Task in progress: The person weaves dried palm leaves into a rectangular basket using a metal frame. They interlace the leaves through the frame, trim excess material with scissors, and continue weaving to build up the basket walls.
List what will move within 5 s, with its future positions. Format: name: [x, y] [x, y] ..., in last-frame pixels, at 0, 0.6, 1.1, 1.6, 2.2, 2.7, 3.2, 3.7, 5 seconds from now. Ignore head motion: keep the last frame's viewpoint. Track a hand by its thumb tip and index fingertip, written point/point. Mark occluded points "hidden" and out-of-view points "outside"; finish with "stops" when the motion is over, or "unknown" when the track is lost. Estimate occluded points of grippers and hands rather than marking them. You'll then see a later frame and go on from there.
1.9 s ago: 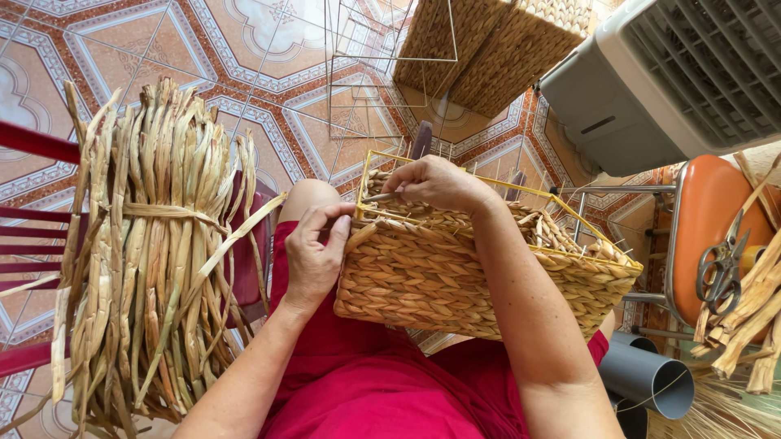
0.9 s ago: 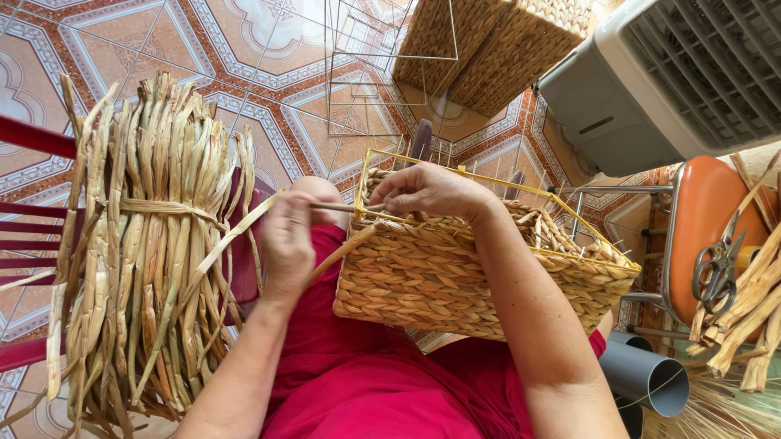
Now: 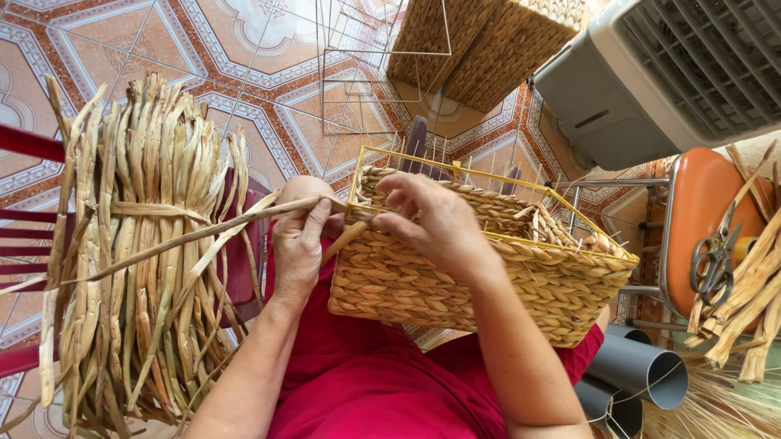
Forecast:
woven basket with yellow wire frame: [470, 254] [485, 250] [484, 258] [479, 255] [478, 257] [475, 256] [519, 273] [493, 341] [537, 326]
dried palm leaf strand: [238, 221] [314, 185] [314, 185] [314, 185] [314, 185] [355, 206] [445, 225] outside outside
long dried palm leaf strand: [342, 241] [332, 240] [282, 302] [282, 302] [335, 232] [356, 251] [390, 282] [454, 341] [504, 407]
left hand: [323, 202]/[334, 199] [310, 238]/[307, 235] [392, 254]/[376, 228] [365, 250]/[374, 213] [350, 246]/[327, 235] [333, 206]/[333, 204] [305, 141]/[311, 142] [354, 242]/[350, 146] [462, 338]/[460, 311]
right hand: [376, 219]/[383, 190] [553, 205]/[546, 192] [483, 256]/[507, 209] [472, 245]/[481, 222] [391, 210]/[390, 187] [363, 201]/[357, 188] [387, 201]/[396, 197] [685, 313]/[689, 305] [593, 354]/[609, 351]

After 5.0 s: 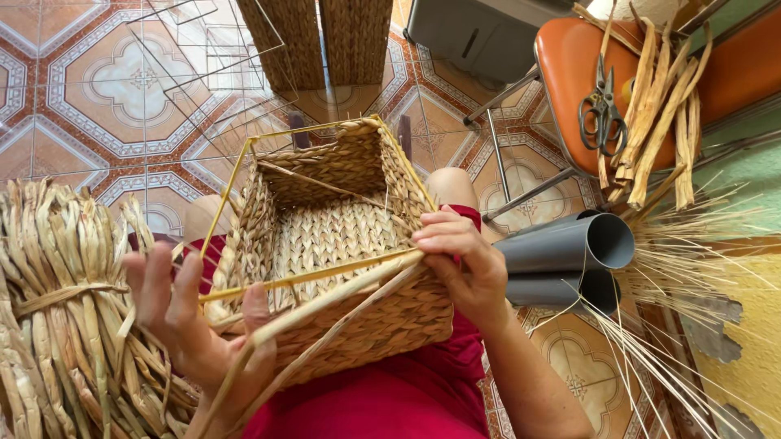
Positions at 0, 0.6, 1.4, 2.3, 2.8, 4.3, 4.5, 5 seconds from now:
woven basket with yellow wire frame: [336, 250] [316, 246] [316, 252] [319, 256] [310, 260] [305, 257] [304, 259] [313, 255]
dried palm leaf strand: [299, 315] [281, 353] [193, 309] [203, 308] [122, 414] [214, 305] [159, 301] [311, 403]
long dried palm leaf strand: [336, 332] [346, 395] [364, 355] [440, 279] [268, 314] [169, 296] [171, 317] [208, 241]
left hand: [267, 290]/[236, 267] [405, 267]/[402, 229] [358, 315]/[344, 271] [395, 256]/[389, 231] [380, 289]/[376, 260] [354, 347]/[332, 337] [340, 282]/[340, 260] [346, 292]/[348, 270]
right hand: [424, 252]/[426, 241] [426, 249]/[427, 239] [419, 248]/[421, 240] [421, 247]/[412, 243] [401, 254]/[390, 248] [383, 264]/[382, 252] [384, 262]/[382, 252] [394, 273]/[379, 259]

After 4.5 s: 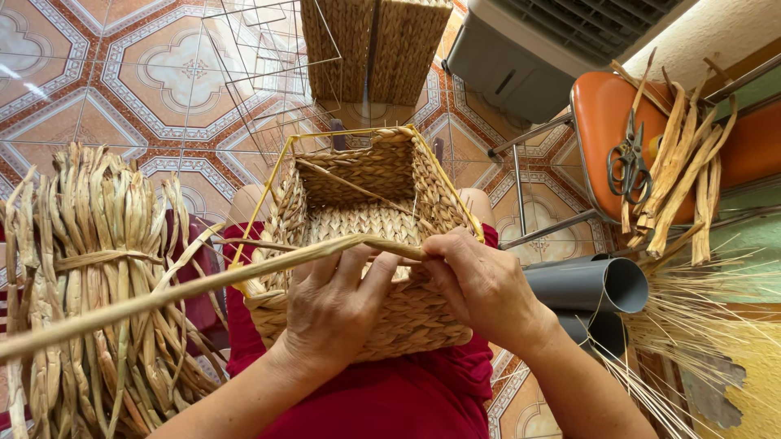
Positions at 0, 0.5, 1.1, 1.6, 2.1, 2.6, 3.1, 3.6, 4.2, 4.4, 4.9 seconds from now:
woven basket with yellow wire frame: [356, 244] [362, 243] [374, 244] [370, 240] [369, 239] [369, 238] [365, 242] [366, 243] [364, 245] [373, 249] [371, 246]
dried palm leaf strand: [275, 246] [379, 347] stops
long dried palm leaf strand: [232, 277] [275, 213] [376, 332] [410, 348] [418, 342] [399, 280] [402, 273] [301, 307] [229, 333] [211, 316] [563, 316]
left hand: [384, 272]/[390, 250] [385, 283]/[387, 264] [416, 281]/[425, 256] [427, 283]/[437, 258] [423, 295]/[441, 273] [416, 288]/[437, 265] [402, 284]/[390, 270] [187, 378]/[205, 373] [167, 266]/[220, 276] outside/[128, 191] [430, 261]/[421, 259]
right hand: [427, 259]/[430, 248] [436, 271]/[427, 254] [454, 209]/[445, 203] [433, 243]/[424, 244] [429, 241]/[408, 244] [423, 242]/[406, 238] [401, 258]/[395, 258] [430, 281]/[432, 213] [436, 262]/[452, 213] [395, 334]/[405, 260] [746, 345]/[730, 299]

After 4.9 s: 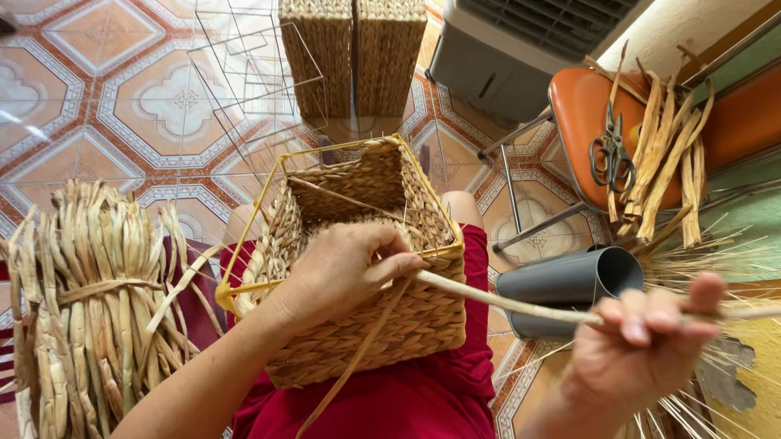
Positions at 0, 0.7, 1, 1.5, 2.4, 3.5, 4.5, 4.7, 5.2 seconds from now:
woven basket with yellow wire frame: [351, 256] [349, 260] [346, 260] [340, 259] [340, 254] [343, 250] [336, 253] [341, 252] [345, 250]
dried palm leaf strand: [358, 356] [358, 356] [358, 356] [358, 356] [358, 356] [358, 356] [352, 301] [355, 289] [370, 280]
long dried palm leaf strand: [537, 310] [445, 352] [425, 355] [395, 361] [412, 270] [444, 192] [402, 160] stops
left hand: [409, 266]/[402, 265] [400, 274]/[390, 263] [389, 273]/[392, 266] [399, 278]/[394, 263] [381, 267]/[400, 254] [376, 278]/[405, 260] [320, 350]/[349, 311] [317, 332]/[345, 298] [359, 320]/[384, 286]
right hand: [715, 326]/[696, 281] [489, 316]/[485, 288] [450, 299]/[446, 279] [416, 285]/[411, 270] [385, 155]/[391, 153] [485, 109]/[488, 115] [392, 249]/[379, 254] [411, 252]/[389, 257] [428, 261]/[415, 263]

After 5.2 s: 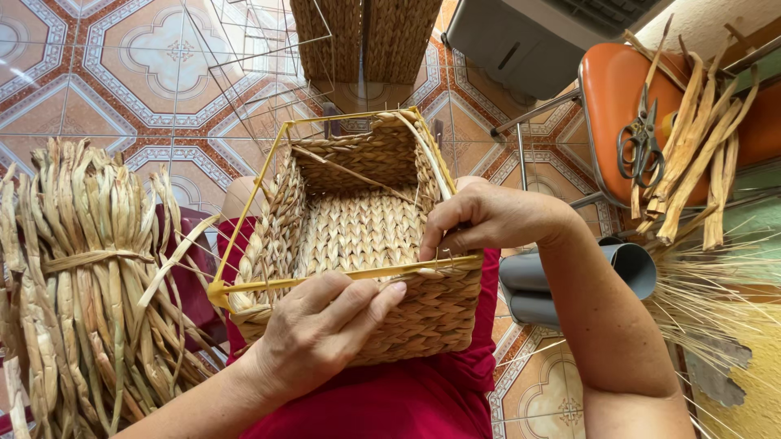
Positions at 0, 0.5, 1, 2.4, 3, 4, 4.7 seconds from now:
dried palm leaf strand: [384, 283] [323, 294] [416, 211] [415, 237] hidden [459, 311] [435, 284]
left hand: [368, 318]/[397, 284] [391, 322]/[402, 265] [392, 289]/[420, 256] [404, 291]/[423, 262] [392, 270]/[390, 245] [430, 271]/[420, 250] [433, 268]/[418, 259]
right hand: [442, 256]/[428, 258] [434, 252]/[373, 247] [416, 179]/[422, 174] [442, 220]/[426, 194] [414, 273]/[411, 262] [497, 322]/[486, 319] [450, 280]/[459, 268]

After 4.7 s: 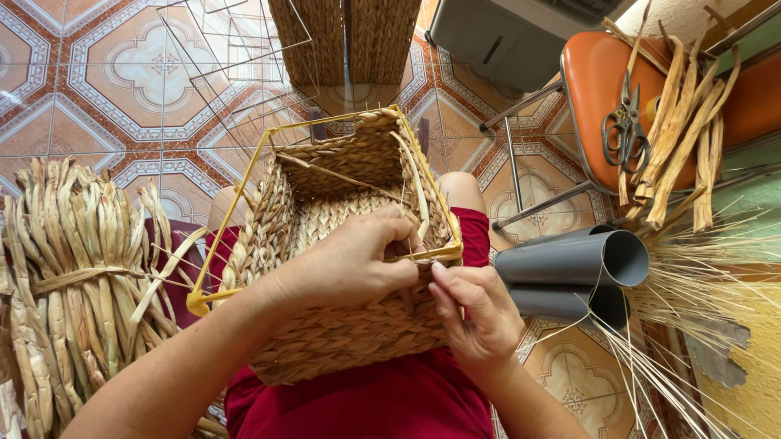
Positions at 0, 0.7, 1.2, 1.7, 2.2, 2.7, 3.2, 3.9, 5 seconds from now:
dried palm leaf strand: [415, 287] [401, 282] [401, 278] [402, 279] [403, 281] [417, 281] [412, 274] hidden hidden
left hand: [417, 270]/[403, 261] [406, 251]/[420, 248] [414, 252]/[425, 248] [412, 256]/[422, 252] [406, 252]/[414, 249] [417, 235]/[414, 237] [405, 256]/[421, 248] [429, 247]/[431, 236] [334, 223]/[325, 214]
right hand: [435, 281]/[442, 269] [434, 272]/[440, 267] [427, 288]/[429, 259] [429, 267]/[444, 262] [427, 265]/[442, 268] [439, 256]/[440, 232] [436, 240]/[442, 235] [441, 237]/[446, 236] [461, 252]/[441, 209]

